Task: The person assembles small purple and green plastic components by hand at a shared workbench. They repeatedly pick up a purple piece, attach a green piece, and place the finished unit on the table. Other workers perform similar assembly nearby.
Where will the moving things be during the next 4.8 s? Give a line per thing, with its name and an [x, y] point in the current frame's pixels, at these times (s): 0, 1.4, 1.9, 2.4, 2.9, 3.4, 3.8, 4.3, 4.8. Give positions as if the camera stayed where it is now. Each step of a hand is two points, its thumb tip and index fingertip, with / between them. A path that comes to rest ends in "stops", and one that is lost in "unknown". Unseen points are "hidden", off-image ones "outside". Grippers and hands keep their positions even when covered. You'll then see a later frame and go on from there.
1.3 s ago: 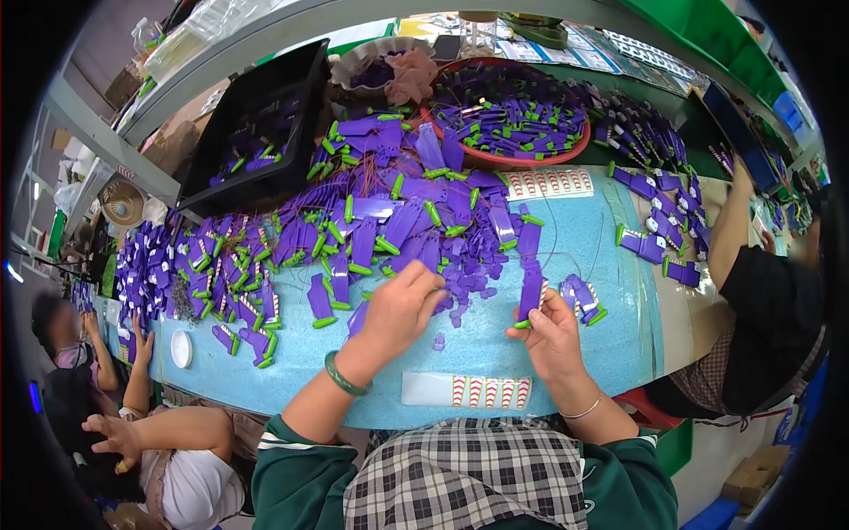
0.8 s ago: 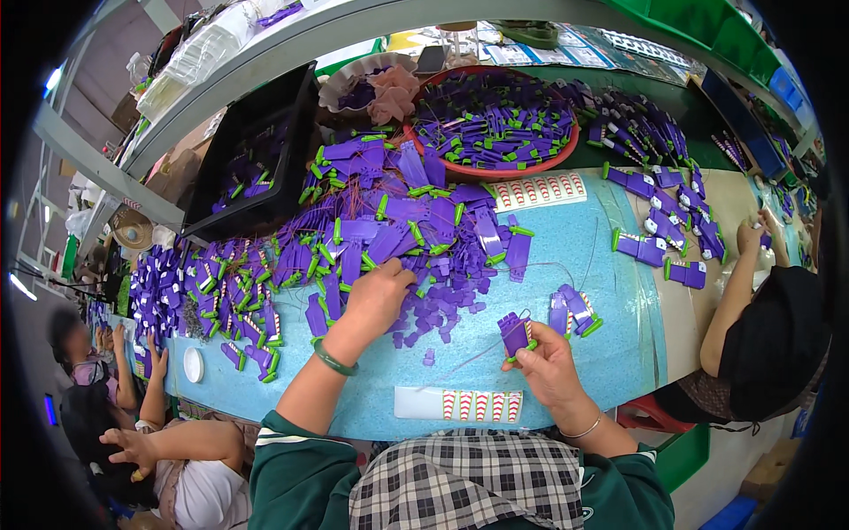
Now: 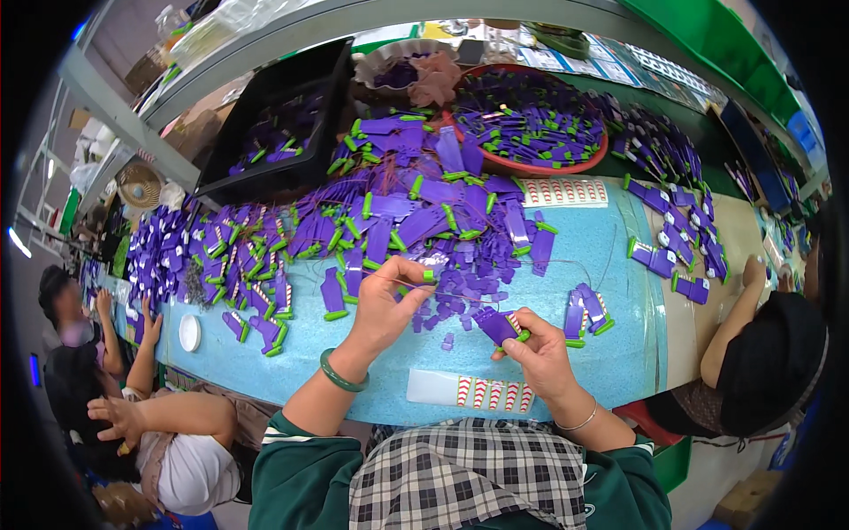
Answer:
purple plastic piece with green end: [497, 327] [422, 372] [309, 327] [443, 357] [451, 364] [466, 365] [517, 351] [574, 322] [574, 322]
purple plastic piece with green end: hidden [421, 275] [421, 275] [421, 275] [421, 275] [421, 275] [421, 275] [422, 313] [422, 352]
left hand: [429, 292]/[424, 281] [419, 383]/[422, 377] [308, 318]/[318, 307] [454, 366]/[450, 357] [460, 372]/[456, 369] [478, 367]/[481, 372] [467, 314]/[454, 304] [413, 268]/[414, 259] [433, 365]/[437, 356]
right hand: [502, 345]/[498, 318] [446, 373]/[457, 364] [453, 314]/[454, 305] [455, 351]/[461, 346] [457, 362]/[467, 354] [471, 358]/[483, 355] [531, 324]/[538, 321] [466, 385]/[471, 378] [462, 377]/[462, 372]

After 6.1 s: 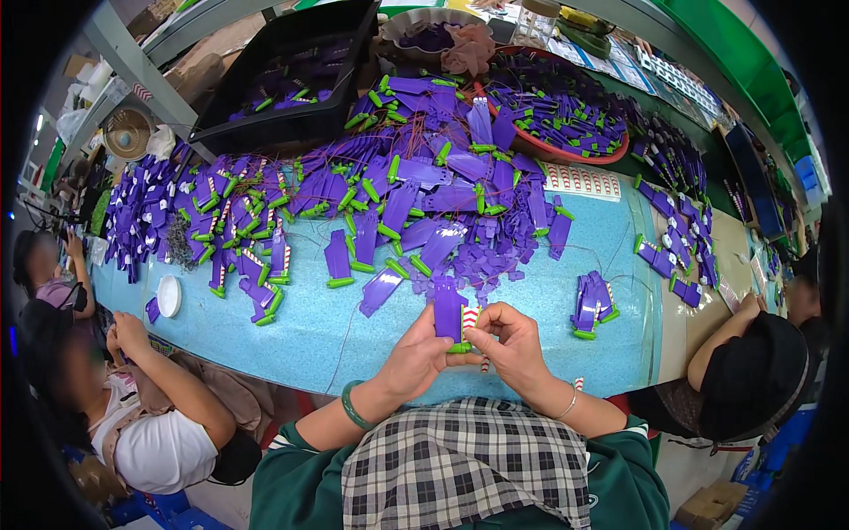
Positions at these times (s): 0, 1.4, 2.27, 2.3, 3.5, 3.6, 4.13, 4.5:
purple plastic piece with green end: [448, 315] [469, 343] [479, 369] [479, 367] [509, 299] [506, 300] [493, 308] [477, 313]
red and white striped sticker: [470, 322] [488, 355] [490, 351] [489, 350] [526, 296] [524, 298] [513, 308] [489, 310]
small green and purple part: hidden hidden hidden hidden hidden hidden [447, 280] [437, 299]
left hand: [454, 339]/[464, 301] [468, 353]/[464, 348] [456, 366]/[465, 370] [456, 364]/[465, 368] [439, 271]/[433, 258] [436, 270]/[429, 258] [446, 293]/[442, 272] [441, 315]/[437, 296]
right hand: [466, 334]/[473, 330] [491, 325]/[464, 316] [473, 362]/[476, 385] [478, 368]/[481, 391] [510, 318]/[505, 293] [509, 319]/[502, 294] [504, 323]/[502, 296] [489, 328]/[484, 303]

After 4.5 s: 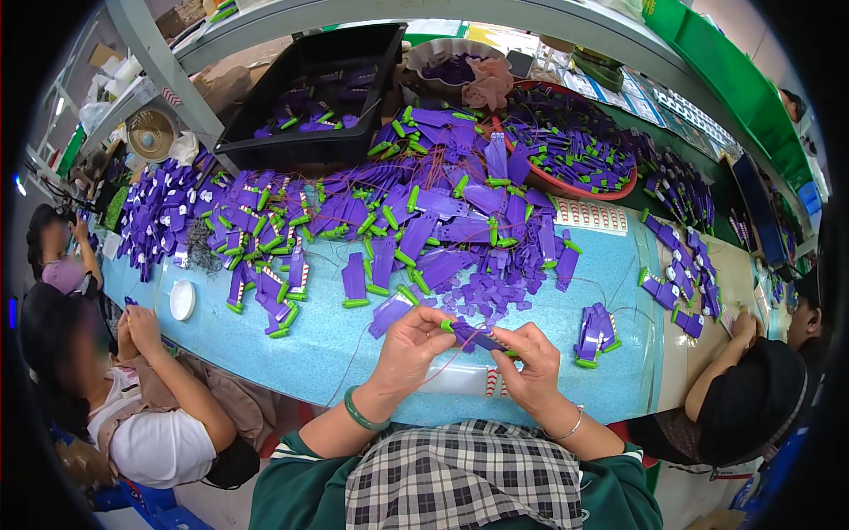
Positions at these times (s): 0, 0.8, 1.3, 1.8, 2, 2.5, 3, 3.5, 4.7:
purple plastic piece with green end: [484, 339] [444, 369] [330, 316] [433, 343] [455, 361] [471, 354] [479, 363] [475, 371] [570, 351]
red and white striped sticker: [496, 337] [459, 369] [349, 315] [448, 341] [470, 349] hidden hidden hidden hidden
small purple plastic cap: hidden hidden hidden [483, 335] [480, 357] [484, 350] [484, 357] hidden hidden
left hand: [450, 340]/[447, 322] [458, 380]/[459, 370] [352, 314]/[348, 305] [440, 345]/[445, 338] [466, 351]/[472, 352] [479, 362]/[479, 358] [486, 373]/[478, 366] [483, 376]/[477, 377] [383, 330]/[379, 317]
right hand: [494, 354]/[492, 330] [478, 373]/[473, 354] [466, 322]/[473, 321] [484, 340]/[484, 330] [485, 360]/[485, 350] [490, 354]/[489, 346] [488, 358]/[497, 355] [479, 364]/[488, 362] [550, 345]/[559, 327]

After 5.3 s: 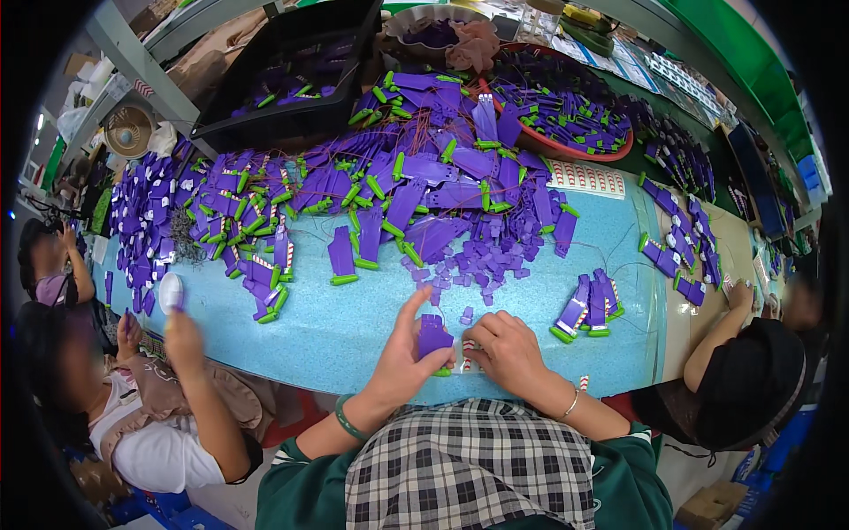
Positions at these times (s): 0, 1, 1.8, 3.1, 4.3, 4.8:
purple plastic piece with green end: [434, 342] [433, 312] [441, 315] [458, 331] [480, 334] [548, 273]
red and white striped sticker: [468, 355] [475, 317] [464, 321] hidden [490, 324] [556, 274]
left hand: [447, 346]/[441, 309] [444, 325]/[451, 300] [454, 344]/[464, 312] [464, 342]/[459, 335] [458, 335]/[465, 333] [473, 240]/[466, 232]
right hand: [471, 354]/[472, 341] [467, 332]/[471, 323] [460, 334]/[472, 330] [494, 306]/[465, 297] [502, 335]/[502, 335] [535, 288]/[534, 268]

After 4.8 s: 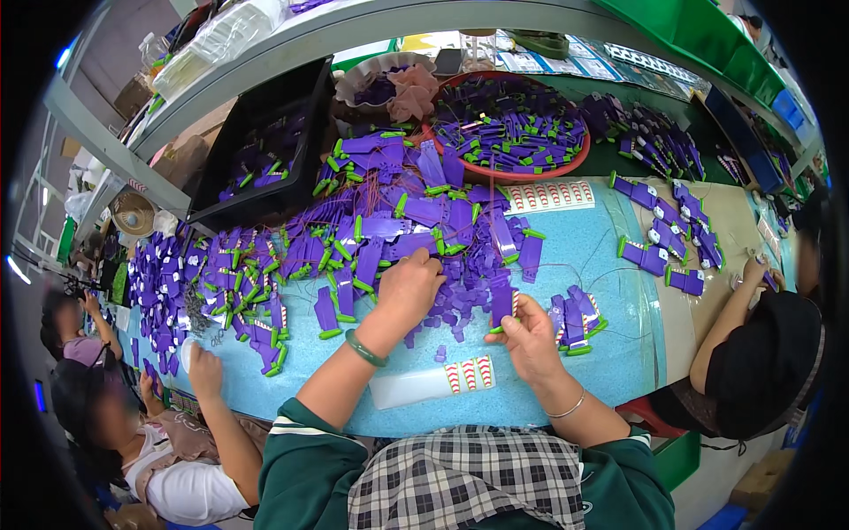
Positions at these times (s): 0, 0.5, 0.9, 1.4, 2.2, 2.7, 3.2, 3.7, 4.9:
purple plastic piece with green end: [503, 305] [482, 320] [462, 334] [444, 364] [302, 343] [364, 349] [443, 373] [453, 380] [560, 304]
purple plastic piece with green end: [391, 299] [391, 299] [391, 299] [391, 299] [391, 299] [391, 299] [391, 299] [391, 299] [388, 359]
red and white striped sticker: [515, 303] [497, 317] [478, 332] [460, 358] [318, 347] [377, 352] hidden hidden [570, 302]
small green and purple part: hidden [441, 301] [432, 322] [444, 352] hidden hidden hidden hidden hidden
left hand: [441, 281]/[434, 275] [430, 317]/[423, 306] [434, 342]/[431, 323] [437, 371]/[438, 355] [324, 352]/[325, 348] [373, 344]/[382, 337] [453, 383]/[450, 374] [463, 384]/[466, 388] [398, 372]/[402, 352]
right hand: [503, 319]/[500, 299] [488, 335]/[481, 309] [477, 349]/[472, 322] [464, 378]/[449, 348] [475, 330]/[473, 327] [455, 355]/[450, 350] [453, 367]/[460, 362] [456, 374]/[466, 372] [455, 379]/[452, 373]

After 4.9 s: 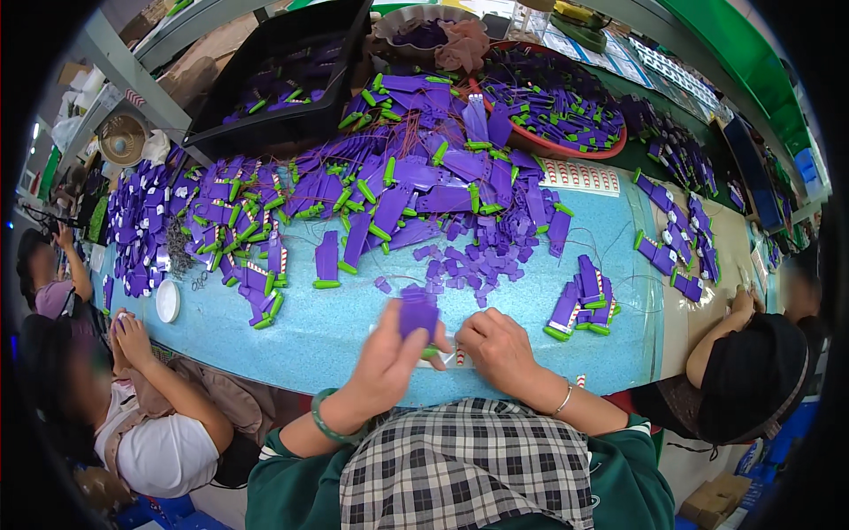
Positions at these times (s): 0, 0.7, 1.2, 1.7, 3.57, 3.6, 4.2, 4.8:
purple plastic piece with green end: [418, 318] [422, 322] [428, 316] [429, 317] [459, 341] [460, 343] [455, 347] [462, 361]
red and white striped sticker: [460, 354] [453, 332] [454, 319] [454, 321] [449, 348] [449, 350] [460, 349] [471, 347]
left hand: [422, 334]/[428, 312] [440, 332]/[446, 323] [434, 334]/[445, 302] [439, 342]/[446, 303] [461, 330]/[469, 362] [464, 334]/[471, 365] [440, 347]/[445, 356] [443, 359]/[450, 363]
right hand: [467, 347]/[466, 340] [455, 336]/[458, 323] [451, 329]/[455, 324] [450, 331]/[454, 326] [438, 351]/[442, 328] [441, 348]/[442, 329] [457, 323]/[460, 331] [476, 374]/[479, 391]

